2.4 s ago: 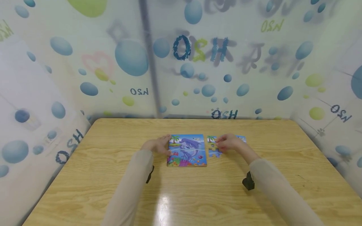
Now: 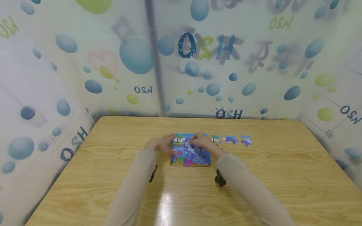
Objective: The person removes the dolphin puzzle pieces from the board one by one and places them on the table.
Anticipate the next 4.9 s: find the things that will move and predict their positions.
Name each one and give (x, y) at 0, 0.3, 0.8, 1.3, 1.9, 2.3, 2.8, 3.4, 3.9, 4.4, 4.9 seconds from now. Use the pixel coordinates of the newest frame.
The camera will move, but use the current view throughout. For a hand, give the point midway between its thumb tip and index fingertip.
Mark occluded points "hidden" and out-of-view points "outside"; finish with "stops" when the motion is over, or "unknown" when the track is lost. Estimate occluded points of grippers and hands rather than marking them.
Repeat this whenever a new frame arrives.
dolphin face center puzzle piece: (191, 148) (190, 146) (190, 145) (194, 145) (203, 145) (210, 146) (217, 147) (223, 148) (230, 149) (235, 153) (236, 154)
right hand: (187, 141) (188, 142) (189, 140) (193, 140) (200, 140) (207, 138) (215, 141) (222, 142) (229, 144) (233, 147) (233, 149)

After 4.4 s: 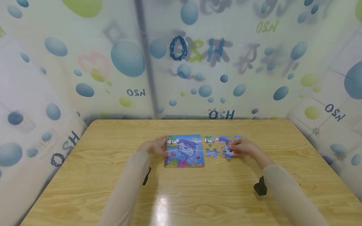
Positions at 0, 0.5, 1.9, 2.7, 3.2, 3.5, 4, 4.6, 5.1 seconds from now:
right hand: (226, 147) (226, 149) (223, 144) (208, 140) (197, 139) (193, 141) stops

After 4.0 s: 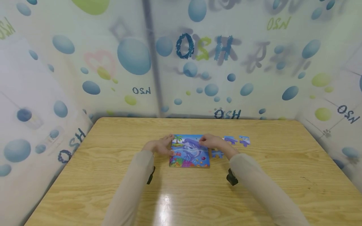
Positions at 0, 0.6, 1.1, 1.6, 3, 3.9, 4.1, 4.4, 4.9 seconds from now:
blue dolphin back edge puzzle piece: (201, 150) (201, 150) (201, 150) (201, 149) (201, 148) (208, 147) (211, 146) (215, 146) (221, 148)
right hand: (196, 143) (198, 144) (199, 144) (199, 143) (198, 147) (206, 145) (209, 145) (213, 145) (220, 145)

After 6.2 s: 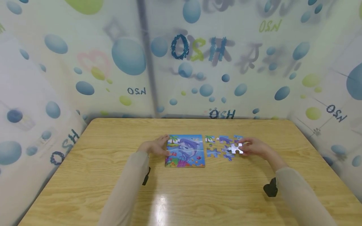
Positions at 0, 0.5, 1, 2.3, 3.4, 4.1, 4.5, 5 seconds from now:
blue dolphin back edge puzzle piece: (235, 149) (242, 150) (244, 152) stops
right hand: (235, 147) (241, 147) (243, 150) (237, 146) (199, 145) (183, 148) (175, 150) (171, 153)

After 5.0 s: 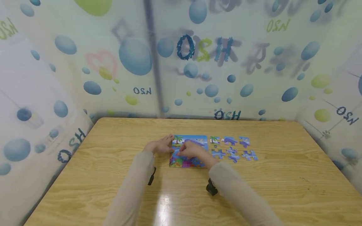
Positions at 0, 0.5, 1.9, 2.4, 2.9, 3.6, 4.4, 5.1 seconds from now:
green coral corner puzzle piece: (176, 162) (176, 162) (178, 159) (182, 158) (193, 158) (210, 159) (221, 170) (221, 171)
right hand: (176, 154) (176, 155) (175, 157) (181, 155) (190, 155) (207, 158) (221, 169) (221, 167)

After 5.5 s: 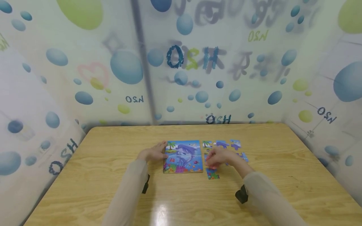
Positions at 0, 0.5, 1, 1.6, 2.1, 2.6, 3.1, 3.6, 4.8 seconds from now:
right hand: (203, 163) (190, 158) (182, 157) (177, 160) (177, 164) (177, 163) (177, 162) (180, 163) (185, 160)

